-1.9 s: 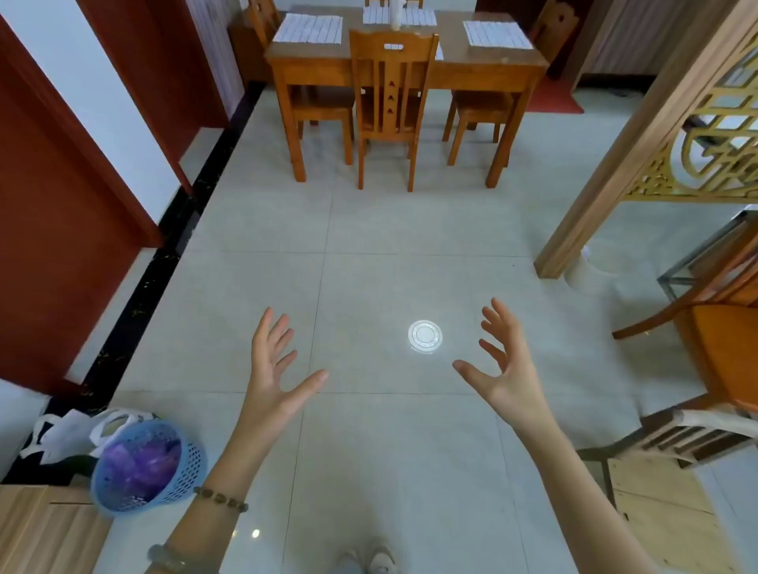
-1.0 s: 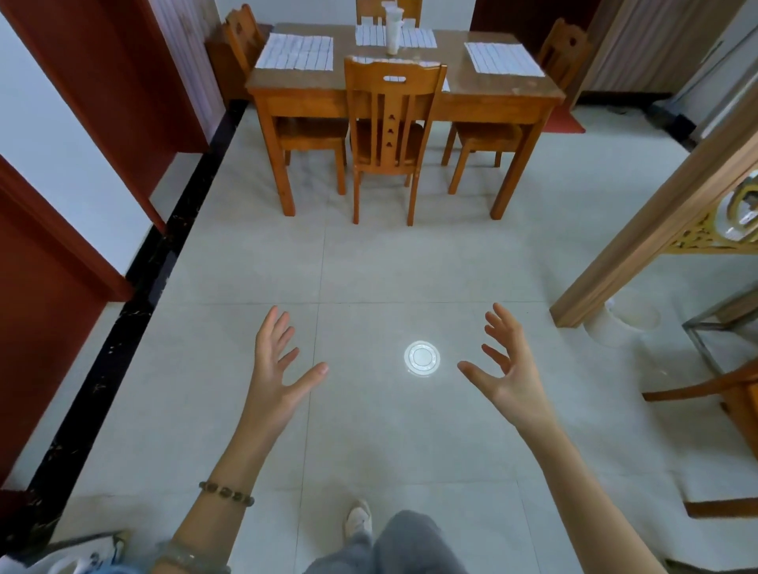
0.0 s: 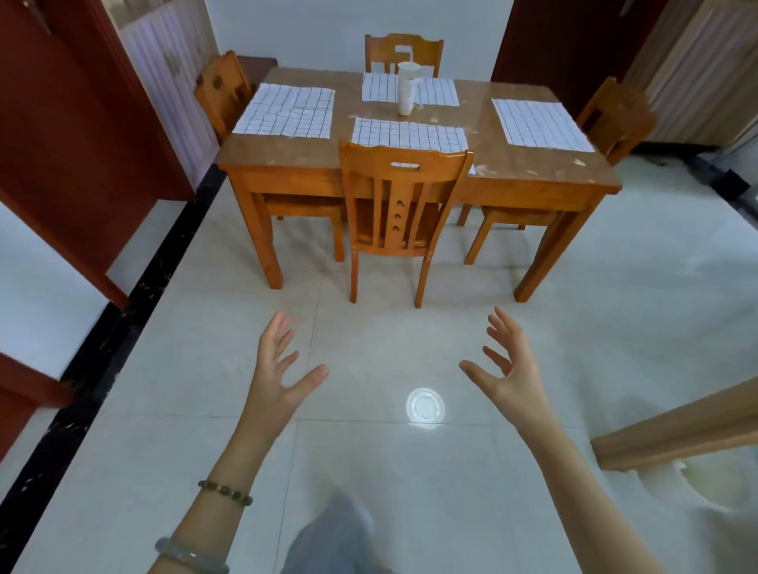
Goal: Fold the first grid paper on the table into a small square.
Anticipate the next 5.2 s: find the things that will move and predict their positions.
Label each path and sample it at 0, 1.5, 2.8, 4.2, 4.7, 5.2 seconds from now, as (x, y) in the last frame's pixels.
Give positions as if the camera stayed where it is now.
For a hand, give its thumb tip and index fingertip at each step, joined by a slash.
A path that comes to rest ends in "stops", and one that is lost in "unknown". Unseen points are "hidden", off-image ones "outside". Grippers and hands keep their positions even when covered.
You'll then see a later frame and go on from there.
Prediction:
white grid-patterned sheet: (410, 138) (410, 138) (409, 156) (408, 136) (404, 173) (406, 156)
left hand: (326, 368)/(288, 312) (376, 93)/(358, 75) (370, 114)/(356, 111) (356, 100)/(357, 96) unknown
right hand: (460, 364)/(491, 309) (433, 105)/(449, 83) (457, 123)/(458, 121) (468, 114)/(465, 116) (471, 150)/(464, 155) (459, 139)/(450, 138)

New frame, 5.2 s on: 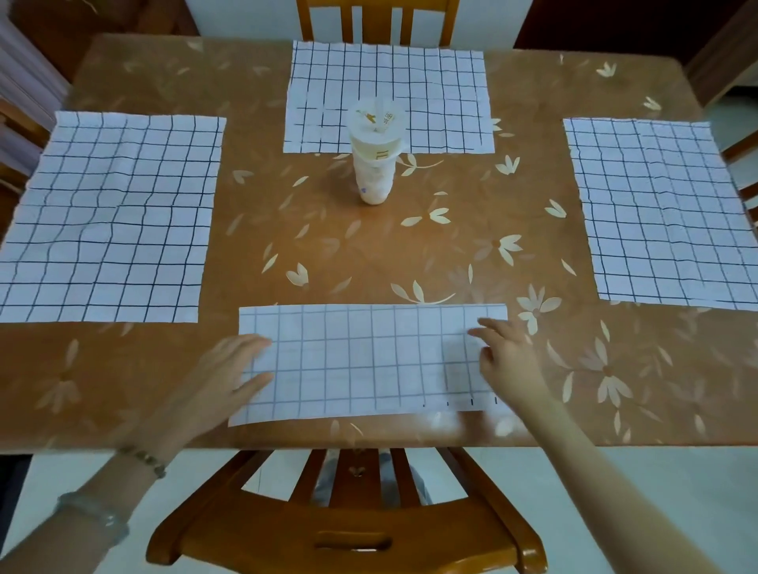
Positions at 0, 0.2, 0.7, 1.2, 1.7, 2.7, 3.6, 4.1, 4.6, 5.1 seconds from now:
white grid-patterned sheet: (373, 359) (371, 359) (370, 361) (371, 360) (379, 361) (378, 360) (334, 350) (403, 355) (412, 355) (410, 358)
left hand: (277, 373)/(273, 339) (333, 336)/(328, 300) (330, 343)/(312, 312) (336, 345)/(317, 312) (298, 356)/(270, 327) (270, 350)/(267, 339) (237, 325)/(244, 294) (421, 331)/(421, 282) (487, 342)/(470, 334) (393, 352)/(364, 322)
right hand: (496, 355)/(475, 337) (381, 343)/(378, 318) (407, 333)/(418, 308) (399, 323)/(405, 304) (442, 339)/(447, 316) (393, 374)/(391, 330) (337, 383)/(341, 316) (417, 338)/(415, 318) (488, 347)/(473, 355) (479, 361)/(473, 353)

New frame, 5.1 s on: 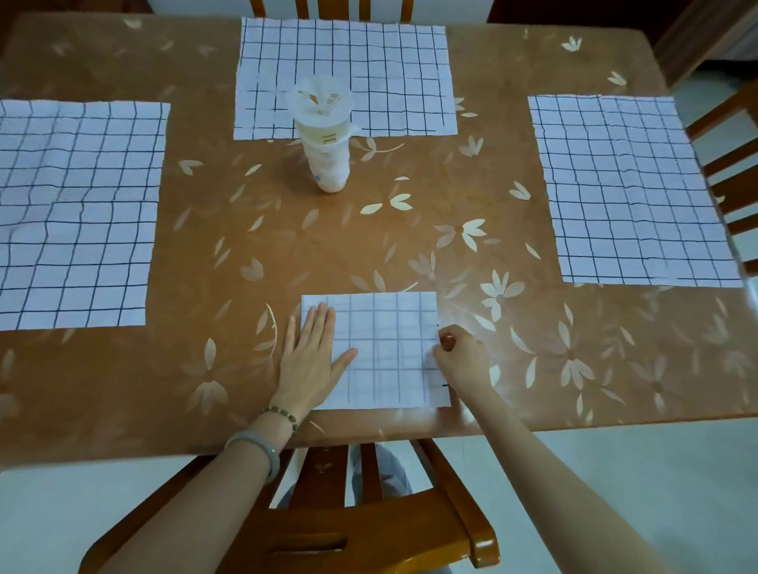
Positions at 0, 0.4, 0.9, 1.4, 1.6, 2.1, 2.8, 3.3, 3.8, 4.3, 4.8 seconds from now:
white grid-patterned sheet: (372, 350) (372, 348) (373, 350) (368, 349) (369, 349) (367, 352) (331, 346) (336, 347) (367, 345) (369, 342) (369, 349)
left hand: (353, 346)/(325, 315) (345, 329)/(333, 298) (344, 330)/(316, 298) (341, 358)/(322, 327) (336, 358)/(318, 327) (322, 345)/(288, 320) (275, 340)/(274, 340) (294, 373)/(291, 310) (366, 375)/(355, 313) (410, 374)/(392, 323) (356, 339)/(346, 305)
right hand: (442, 351)/(437, 342) (360, 329)/(359, 305) (420, 321)/(431, 300) (368, 361)/(378, 333) (404, 357)/(416, 326) (370, 368)/(366, 326) (339, 370)/(336, 325) (336, 380)/(335, 305) (390, 330)/(385, 308) (410, 343)/(400, 346) (378, 331)/(378, 305)

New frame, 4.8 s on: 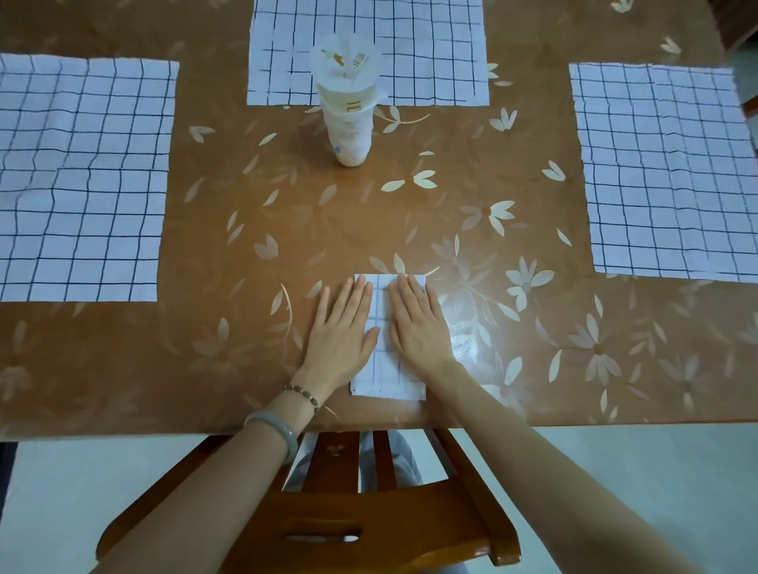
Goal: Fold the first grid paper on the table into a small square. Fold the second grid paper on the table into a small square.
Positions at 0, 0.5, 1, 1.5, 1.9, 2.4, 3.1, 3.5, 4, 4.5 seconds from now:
white grid-patterned sheet: (386, 335) (386, 336) (390, 336) (391, 335) (399, 337) (439, 375) (567, 372) (534, 354) (527, 354) (534, 361)
left hand: (374, 325)/(364, 288) (382, 330)/(361, 289) (367, 374)/(357, 330) (382, 333)/(351, 292) (380, 334)/(382, 324) (406, 364)/(418, 350) (530, 367)/(534, 359) (508, 352)/(512, 350) (501, 349)/(479, 339) (497, 385)/(477, 322)
right hand: (396, 317)/(397, 290) (393, 315)/(403, 287) (400, 362)/(415, 328) (423, 352)/(426, 335) (406, 362)/(422, 315) (472, 394)/(433, 373) (603, 400)/(600, 394) (554, 368)/(563, 369) (557, 361)/(569, 358) (568, 426)/(541, 329)

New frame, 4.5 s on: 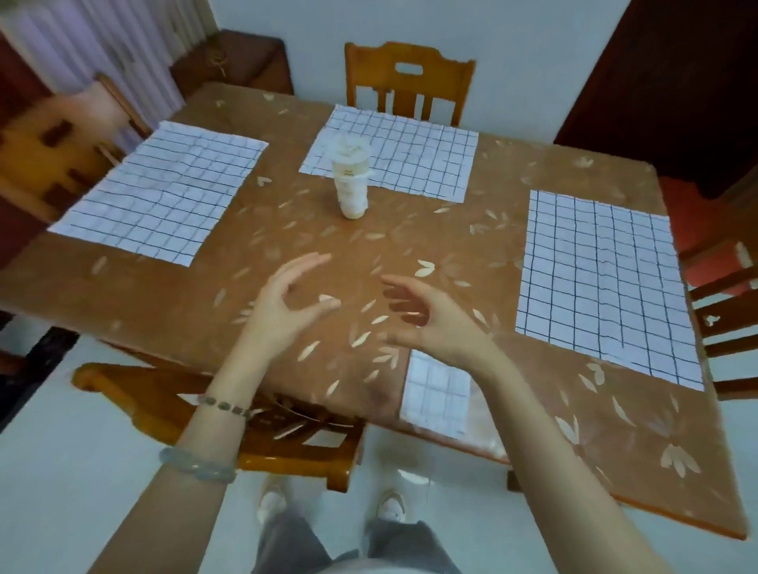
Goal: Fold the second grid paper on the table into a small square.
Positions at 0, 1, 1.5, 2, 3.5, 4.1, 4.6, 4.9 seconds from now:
white grid-patterned sheet: (169, 189) (169, 189) (169, 189) (169, 189) (169, 189) (169, 189) (169, 189) (190, 208)
left hand: (340, 301)/(334, 256) outside outside outside (31, 62)/(74, 36) (93, 71)/(138, 66) (192, 128)/(230, 124) (247, 151)/(271, 143)
right hand: (376, 338)/(378, 279) outside outside outside (37, 83)/(75, 70) (77, 102)/(103, 106) (134, 180)/(149, 181) (173, 250)/(192, 259)

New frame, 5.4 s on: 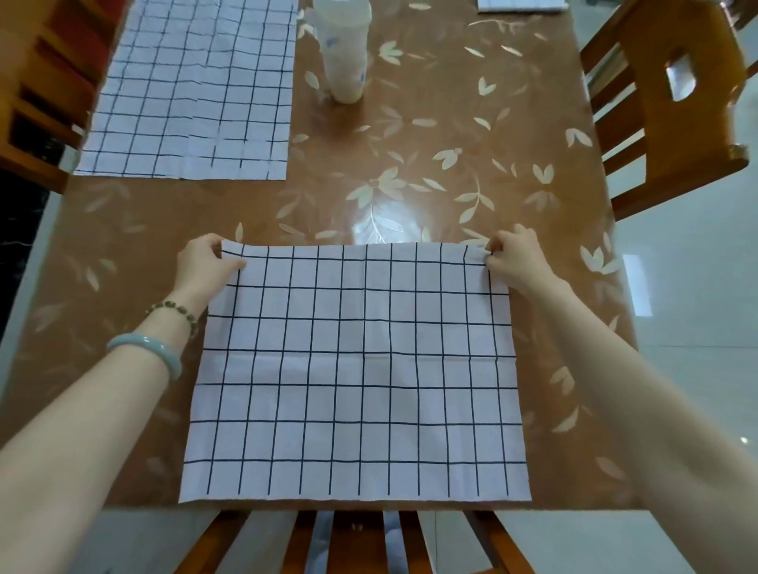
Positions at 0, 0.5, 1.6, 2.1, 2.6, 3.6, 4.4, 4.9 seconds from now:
white grid-patterned sheet: (361, 361) (357, 332) (364, 401) (361, 397) (353, 385) stops
left hand: (246, 258)/(235, 249) (178, 259)/(180, 260) (223, 345)/(226, 336) (228, 343)/(216, 346) (214, 333)/(214, 333) (327, 370)/(318, 329) (325, 379)/(318, 336) (233, 367)/(207, 329)
right hand: (496, 256)/(493, 254) (530, 259)/(529, 255) (513, 343)/(505, 335) (496, 338)/(504, 341) (488, 318)/(487, 327) (341, 368)/(353, 337) (339, 379)/(352, 345) (466, 371)/(486, 337)

